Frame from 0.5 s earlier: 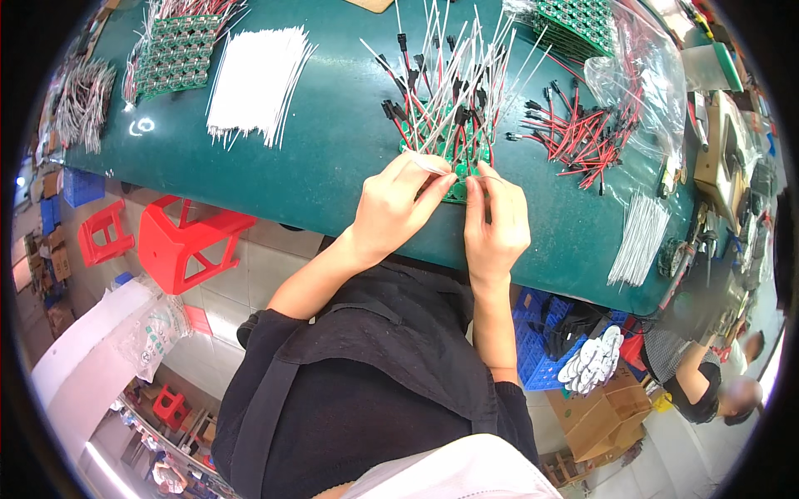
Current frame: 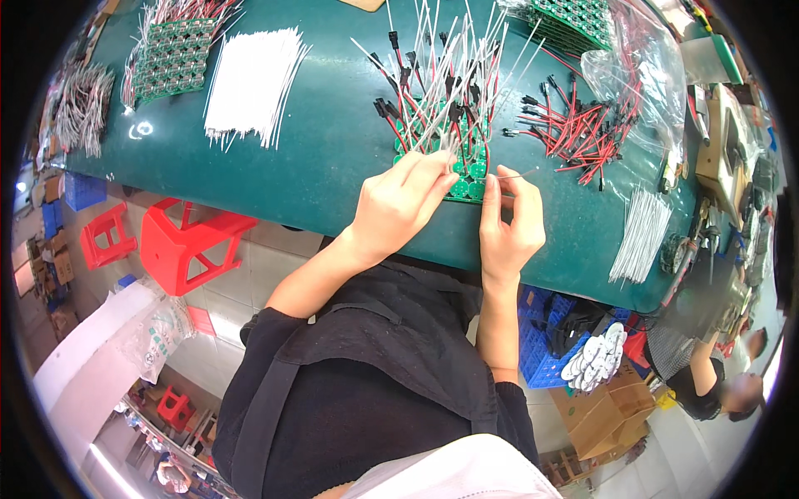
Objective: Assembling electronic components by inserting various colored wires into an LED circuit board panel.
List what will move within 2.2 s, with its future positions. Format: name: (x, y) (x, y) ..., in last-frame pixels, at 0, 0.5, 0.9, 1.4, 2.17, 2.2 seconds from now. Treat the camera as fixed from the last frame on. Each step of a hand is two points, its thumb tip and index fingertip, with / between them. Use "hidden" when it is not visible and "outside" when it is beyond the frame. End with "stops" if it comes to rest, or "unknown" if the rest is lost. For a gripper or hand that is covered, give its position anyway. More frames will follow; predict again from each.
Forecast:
white wire: (442, 152) (447, 179) (451, 169) (468, 166) hidden hidden
thin grey wire: (514, 175) (498, 193) hidden hidden hidden hidden
left hand: (446, 177)/(447, 158) (462, 187)/(454, 177) (464, 178)/(456, 169) (473, 185)/(469, 158) (287, 129)/(272, 113) (299, 132)/(284, 117)
right hand: (493, 178)/(504, 168) (492, 181)/(502, 167) (496, 176)/(503, 164) (499, 180)/(505, 167) (540, 153)/(552, 152) (540, 155)/(552, 155)

